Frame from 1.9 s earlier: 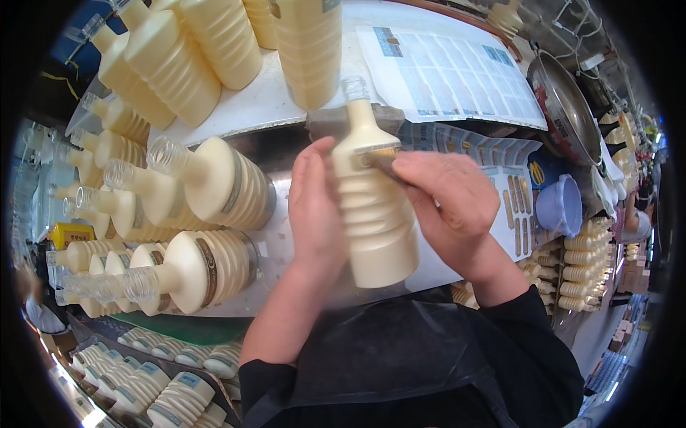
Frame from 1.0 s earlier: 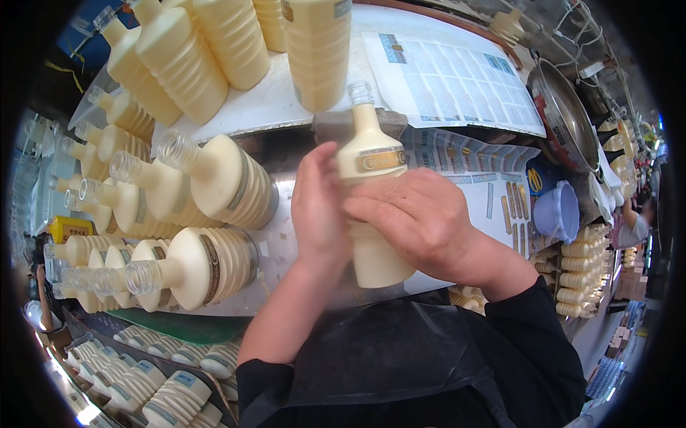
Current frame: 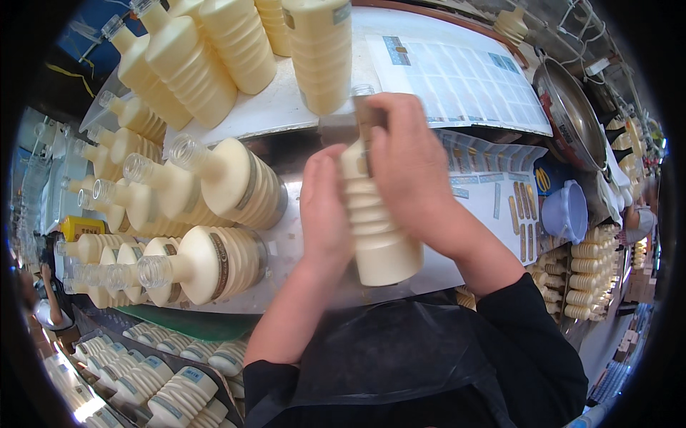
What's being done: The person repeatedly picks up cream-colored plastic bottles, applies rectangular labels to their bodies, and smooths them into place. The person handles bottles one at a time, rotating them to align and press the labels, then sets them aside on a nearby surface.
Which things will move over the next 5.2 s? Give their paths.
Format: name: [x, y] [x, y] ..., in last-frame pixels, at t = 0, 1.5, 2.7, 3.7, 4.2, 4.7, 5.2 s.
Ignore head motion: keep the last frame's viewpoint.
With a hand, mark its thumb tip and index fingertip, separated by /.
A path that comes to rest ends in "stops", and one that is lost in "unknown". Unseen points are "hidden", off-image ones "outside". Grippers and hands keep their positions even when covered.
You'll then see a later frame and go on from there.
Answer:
cream ribbed bottle with gold band: [377, 201] [358, 200] hidden [359, 193] [364, 196] stops
flat brown scraper: [369, 126] [411, 111] hidden [427, 104] [412, 116] [410, 107] [419, 120]
left hand: [321, 157]/[342, 146] [387, 207]/[316, 150] [394, 202]/[357, 166] [373, 225]/[318, 171] [383, 240]/[330, 185] [386, 233]/[331, 180] [388, 233]/[330, 181]
right hand: [375, 133]/[375, 102] [416, 124]/[418, 96] [334, 112]/[335, 112] [440, 109]/[439, 84] [412, 86]/[407, 89] [403, 76]/[395, 71] [408, 80]/[401, 77]

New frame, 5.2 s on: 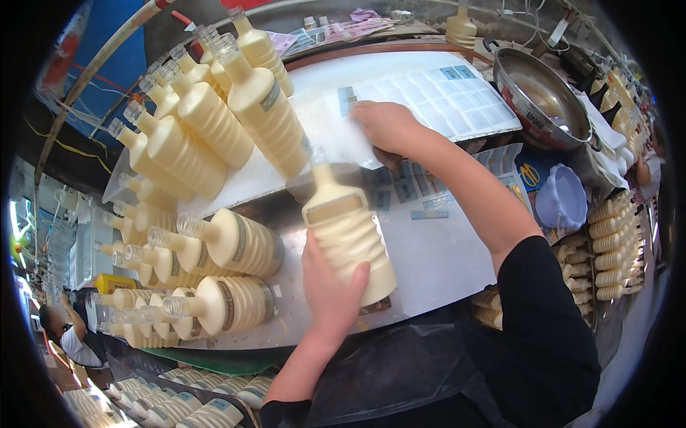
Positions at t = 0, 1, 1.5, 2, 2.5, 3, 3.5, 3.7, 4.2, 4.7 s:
flat brown scraper: [387, 156] [436, 201] [459, 301] [447, 303] [418, 295] [426, 300] [413, 302] [413, 303] [411, 306] [404, 304]
blue rectangular label with gold crest: [348, 101] [407, 150] [386, 295] [382, 300] [359, 294] [361, 285] [359, 287] stops
left hand: [365, 265]/[309, 229] [366, 290]/[307, 243] [370, 310]/[333, 243] [361, 296]/[356, 288] [328, 299]/[340, 294] [322, 271]/[313, 247] [340, 276]/[312, 252] [337, 276]/[312, 251] [332, 282]/[311, 252] [320, 278]/[310, 251]
right hand: [368, 123]/[363, 122] [420, 163]/[420, 158] [398, 288]/[383, 263] [396, 267]/[388, 268] [402, 273]/[381, 277] [392, 258]/[387, 250] [374, 270]/[375, 257] [374, 271]/[374, 257] [373, 270]/[374, 255] [373, 261]/[375, 237]

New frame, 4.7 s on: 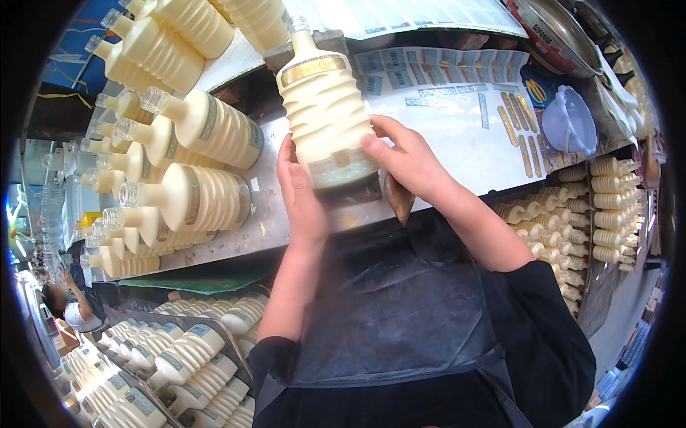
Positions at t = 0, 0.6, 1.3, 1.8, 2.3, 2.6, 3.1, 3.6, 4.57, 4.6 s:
flat brown scraper: [399, 198] [392, 207] [391, 207] [404, 199] [399, 206] [418, 190] [422, 180] [418, 192] [395, 202] [394, 202]
blue rectangular label with gold crest: [342, 168] [341, 166] [341, 166] [343, 165] [344, 166] [349, 163] [363, 155] [339, 165] stops
left hand: [301, 159]/[291, 134] [312, 160]/[294, 139] [312, 159]/[294, 139] [298, 170]/[296, 146] [307, 168]/[299, 146] [350, 182]/[302, 147] [358, 176]/[305, 144] [335, 185]/[300, 150] [308, 160]/[304, 142] [308, 160]/[304, 143]
right hand: [362, 140]/[366, 121] [360, 152]/[365, 118] [359, 153]/[361, 121] [375, 144]/[369, 123] [368, 151]/[369, 124] [392, 128]/[376, 128] [392, 122]/[373, 128] [392, 145]/[371, 131] [359, 153]/[359, 123] [359, 154]/[358, 123]

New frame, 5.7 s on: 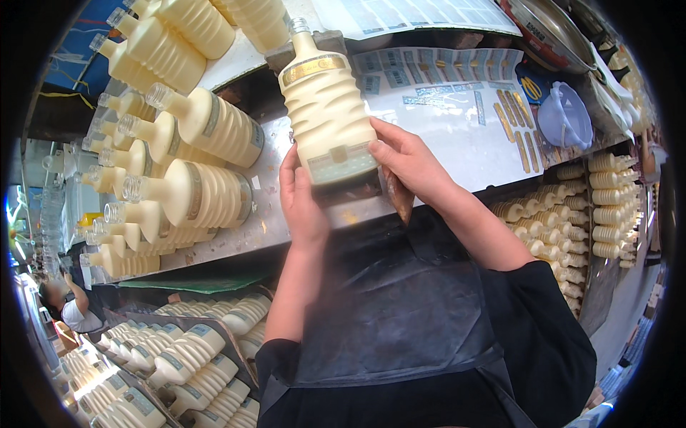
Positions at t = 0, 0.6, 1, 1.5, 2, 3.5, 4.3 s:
flat brown scraper: [400, 196] [396, 199] [363, 150] [371, 158] [377, 165] [356, 190] [341, 160]
blue rectangular label with gold crest: [341, 164] [342, 163] [335, 165] [335, 166] [342, 162] [347, 155] [355, 149]
left hand: [293, 166]/[298, 143] [306, 163]/[303, 144] [315, 163]/[298, 141] [303, 164]/[291, 141] [324, 156]/[292, 137] [340, 175]/[296, 141] [344, 173]/[307, 141]
right hand: [368, 141]/[360, 124] [364, 146]/[359, 121] [367, 153]/[356, 131] [357, 161]/[342, 134] [382, 154]/[390, 137] [382, 178]/[376, 173] [364, 190]/[357, 179]

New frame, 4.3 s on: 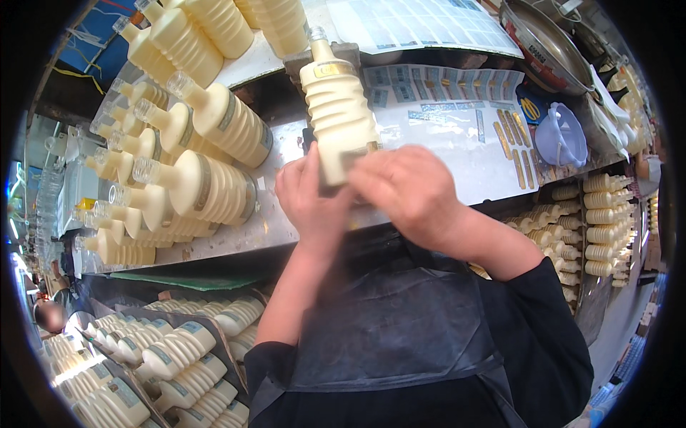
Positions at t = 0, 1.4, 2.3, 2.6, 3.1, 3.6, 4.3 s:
cream ribbed bottle with gold band: [338, 109] [329, 113] [326, 118] [330, 116] [337, 107] [340, 107] [333, 117]
flat brown scraper: [352, 163] [354, 183] [366, 178] [387, 162] [366, 161] hidden hidden
blue rectangular label with gold crest: [361, 156] [330, 172] [330, 175] [338, 167] [359, 155] [359, 161] [359, 171]
left hand: [350, 179]/[317, 145] [309, 158]/[299, 143] [306, 163]/[303, 145] [303, 160]/[303, 142] [350, 174]/[317, 138] [358, 175]/[322, 137] [366, 184]/[320, 144]
right hand: [370, 192]/[365, 181] [359, 172]/[359, 157] [373, 167]/[374, 153] [395, 150]/[394, 138] [379, 190]/[369, 168] [365, 176]/[353, 158] [315, 97]/[309, 89]

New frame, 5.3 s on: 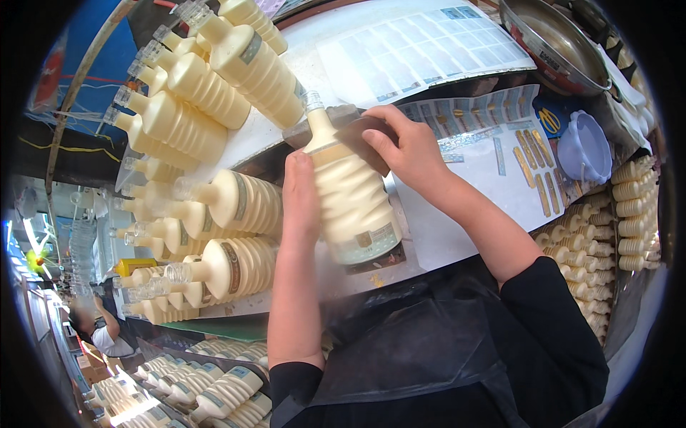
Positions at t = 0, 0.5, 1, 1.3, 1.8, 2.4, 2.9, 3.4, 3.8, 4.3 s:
flat brown scraper: [363, 141] [305, 116] [356, 113] [357, 110] [380, 225] [408, 226] [354, 255] [365, 248] [374, 243] [384, 237]
blue rectangular label with gold crest: [366, 245] [366, 246] [368, 249] [364, 247] [355, 245] [364, 234] [360, 232] [366, 230] [368, 233] [365, 240]
left hand: [299, 154]/[317, 150] [307, 150]/[306, 150] [299, 157]/[308, 154] [290, 159]/[305, 152] [286, 158]/[297, 145] [325, 214]/[310, 193] [302, 217]/[315, 191] [295, 220]/[320, 189] [283, 225]/[317, 191] [351, 229]/[314, 201]
right hand: [367, 133]/[369, 116] [313, 108]/[322, 88] [361, 107]/[370, 89] [365, 106]/[371, 87] [376, 227]/[369, 210] [412, 214]/[416, 199] [391, 263]/[376, 260] [369, 276]/[346, 266] [342, 282]/[331, 276] [391, 231]/[396, 211]

